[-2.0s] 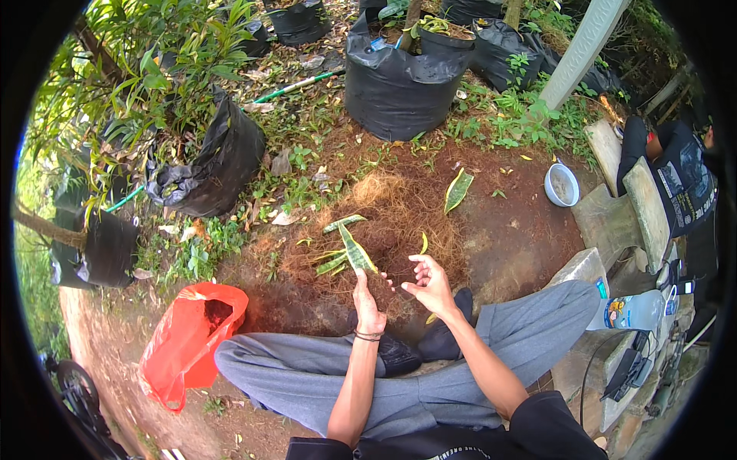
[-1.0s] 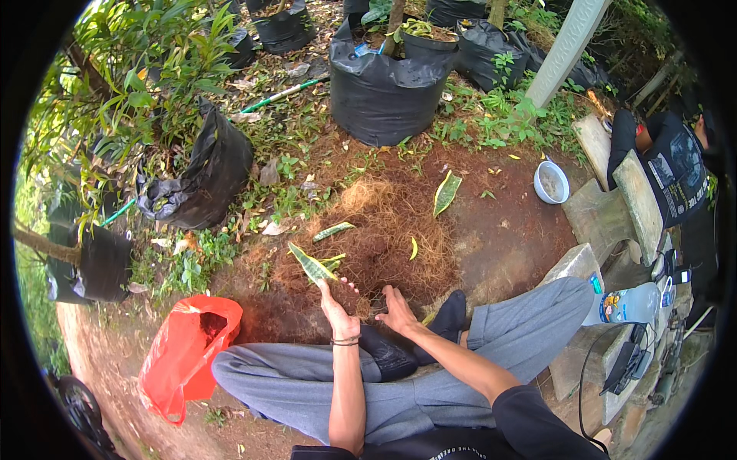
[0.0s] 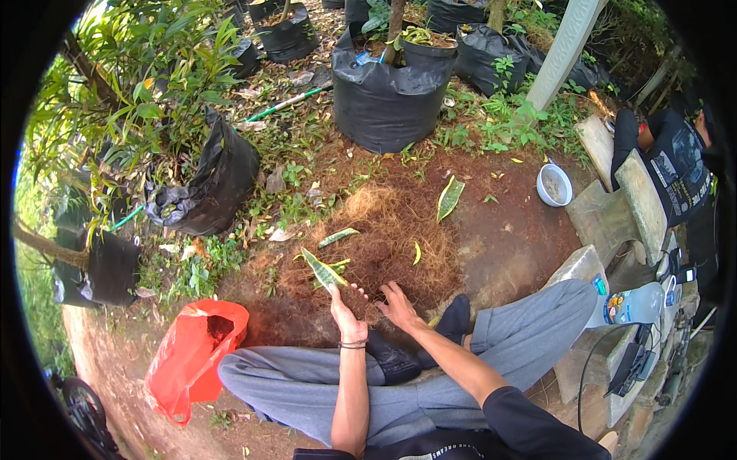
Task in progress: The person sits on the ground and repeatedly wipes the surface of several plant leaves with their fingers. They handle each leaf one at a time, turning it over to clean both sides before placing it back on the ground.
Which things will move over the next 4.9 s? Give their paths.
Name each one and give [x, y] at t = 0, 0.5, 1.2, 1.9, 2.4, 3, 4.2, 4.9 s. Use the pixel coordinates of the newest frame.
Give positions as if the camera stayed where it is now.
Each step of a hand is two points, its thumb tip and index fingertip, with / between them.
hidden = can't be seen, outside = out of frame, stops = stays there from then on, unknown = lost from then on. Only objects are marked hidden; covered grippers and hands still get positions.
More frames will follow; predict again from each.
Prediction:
snake plant leaf cutting with coir-wrapped base: [333, 281] [336, 279] [355, 272] [355, 273] [357, 272] [360, 274] stops
left hand: [330, 285]/[344, 283] [333, 284]/[347, 283] [347, 280]/[367, 279] [347, 280]/[366, 279] [349, 279]/[369, 279] [350, 279]/[370, 278] stops
right hand: [381, 302]/[382, 288] [387, 299]/[382, 293] [403, 279]/[403, 274] [401, 283]/[398, 279] [398, 289]/[398, 290] [385, 311]/[383, 306] [385, 308]/[381, 302] [378, 309]/[384, 270]

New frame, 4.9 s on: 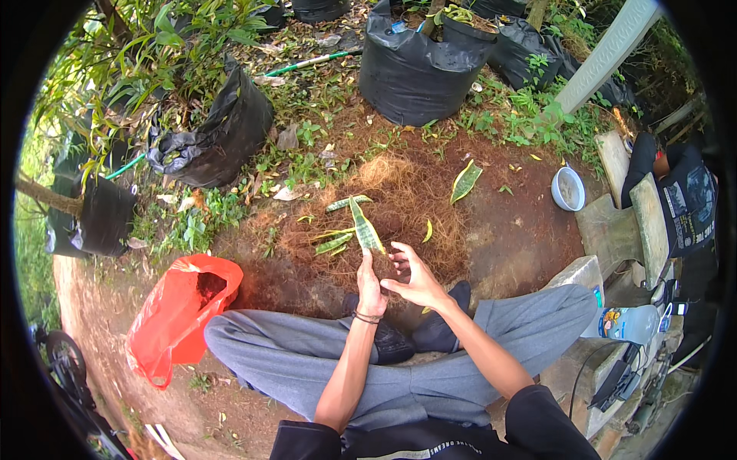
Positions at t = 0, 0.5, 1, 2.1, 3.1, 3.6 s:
snake plant leaf cutting with coir-wrapped base: [371, 243] [368, 243] [332, 244] [341, 244] [340, 243] [351, 243]
left hand: [362, 251]/[383, 249] [362, 251]/[379, 251] [323, 250]/[342, 247] [334, 251]/[351, 250] [332, 250]/[350, 248] [344, 250]/[362, 250]
right hand: [381, 284]/[393, 243] [382, 285]/[395, 240] [394, 281]/[399, 278] [387, 276]/[385, 270] [484, 228]/[485, 227] [391, 279]/[392, 278]

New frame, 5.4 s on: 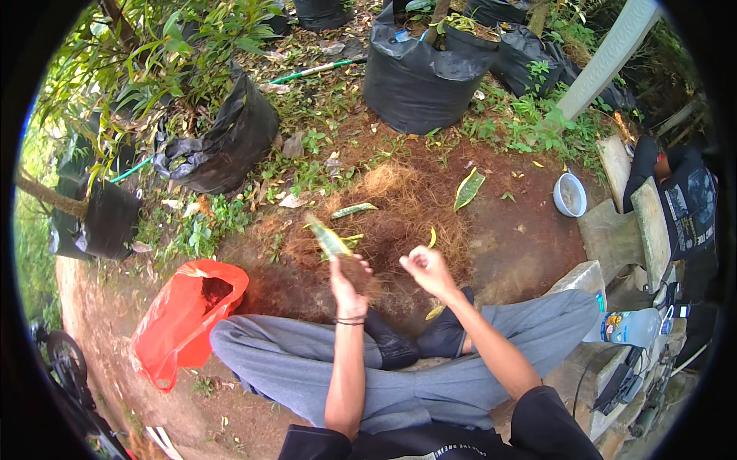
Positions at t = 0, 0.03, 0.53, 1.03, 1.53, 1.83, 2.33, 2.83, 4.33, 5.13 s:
snake plant leaf cutting with coir-wrapped base: [339, 250] [329, 249] [321, 251] [331, 249] [332, 250] [334, 249] [338, 249] [344, 249] [366, 244] [357, 244]
left hand: [332, 257]/[350, 254] [321, 257]/[339, 252] [314, 256]/[331, 252] [325, 255]/[341, 253] [326, 255]/[343, 252] [329, 255]/[346, 253] [331, 255]/[348, 253] [337, 254]/[353, 253] [360, 254]/[372, 249] [350, 251]/[368, 251]
right hand: [399, 267]/[404, 265] [400, 269]/[404, 271] [384, 289]/[388, 271] [384, 290]/[387, 271] [384, 286]/[387, 269] [385, 284]/[387, 270] [393, 286]/[388, 279] [402, 283]/[396, 279] [388, 255]/[394, 232] [409, 241]/[416, 233]

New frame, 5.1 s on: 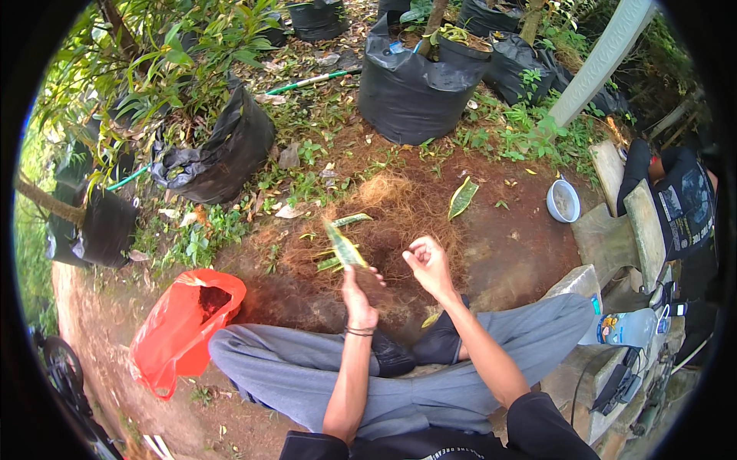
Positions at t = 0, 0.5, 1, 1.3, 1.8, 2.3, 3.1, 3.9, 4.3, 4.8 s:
snake plant leaf cutting with coir-wrapped base: [352, 258] [312, 264] [317, 265] [320, 266] [324, 264] [333, 262] [356, 259] [340, 261] [351, 260] [371, 258]
left hand: [346, 265]/[364, 265] [305, 270]/[319, 266] [311, 271]/[327, 267] [315, 270]/[331, 267] [320, 271]/[336, 267] [327, 268]/[344, 266] [351, 266]/[369, 268] [333, 266]/[349, 266] [347, 266]/[364, 268] [364, 267]/[380, 267]
right hand: [404, 254]/[411, 247] [370, 308]/[379, 300] [365, 299]/[376, 288] [373, 294]/[377, 289] [372, 300]/[377, 285] [398, 285]/[398, 280] [410, 274]/[412, 268] [445, 242]/[441, 239] [428, 256]/[425, 253] [395, 284]/[388, 279]

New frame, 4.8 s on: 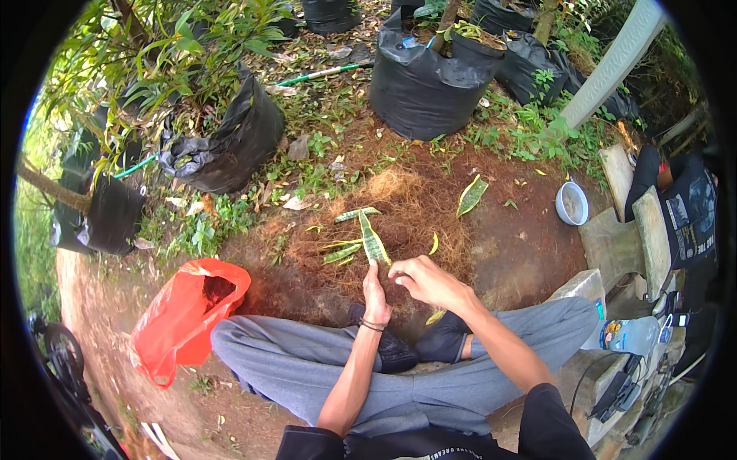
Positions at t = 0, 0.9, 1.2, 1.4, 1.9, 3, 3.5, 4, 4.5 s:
snake plant leaf cutting with coir-wrapped base: [378, 253] [380, 251] [314, 251] [318, 252] [333, 250] [378, 247] [386, 248] [320, 254] [315, 257]
left hand: [371, 261]/[387, 262] [381, 259]/[394, 262] [306, 258]/[323, 254] [310, 260]/[329, 255] [323, 259]/[344, 255] [370, 260]/[389, 253] [376, 267]/[390, 258] [310, 263]/[330, 258] [305, 265]/[326, 259]
right hand: [402, 280]/[394, 275] [402, 253]/[400, 249] [391, 310]/[396, 299] [379, 301]/[387, 282] [384, 290]/[385, 285] [381, 243]/[385, 226] [380, 248]/[397, 219] [413, 247]/[412, 242] [386, 250]/[389, 243]

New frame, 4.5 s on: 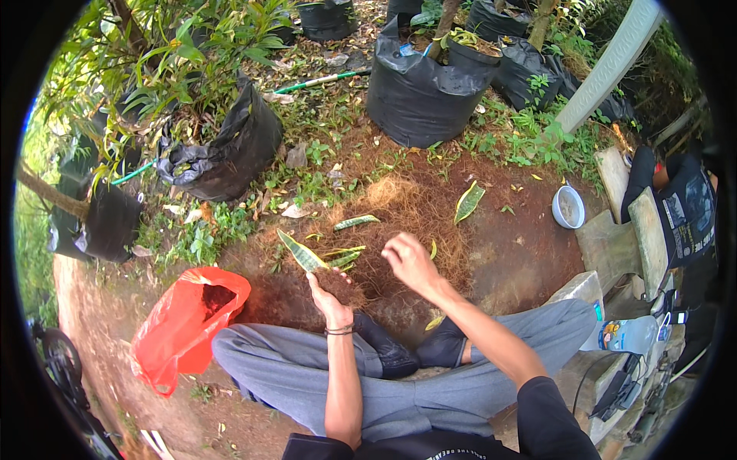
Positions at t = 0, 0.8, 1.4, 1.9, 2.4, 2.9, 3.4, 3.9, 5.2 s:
snake plant leaf cutting with coir-wrapped base: [314, 264] [319, 266] [325, 264] [333, 262] [373, 258] [378, 257] [369, 257] [353, 258] [378, 259]
left hand: [305, 273]/[325, 267] [310, 273]/[329, 267] [316, 273]/[334, 267] [324, 272]/[344, 267] [363, 266]/[384, 269] [367, 266]/[388, 267] [357, 264]/[380, 268] [342, 266]/[363, 268] [367, 265]/[387, 269]
right hand: [385, 257]/[388, 251] [372, 262]/[387, 256] [375, 262]/[384, 254] [399, 263]/[396, 260] [404, 267]/[394, 262] [396, 276]/[387, 272] [416, 281]/[415, 279] [389, 283]/[387, 281] [403, 265]/[395, 260]

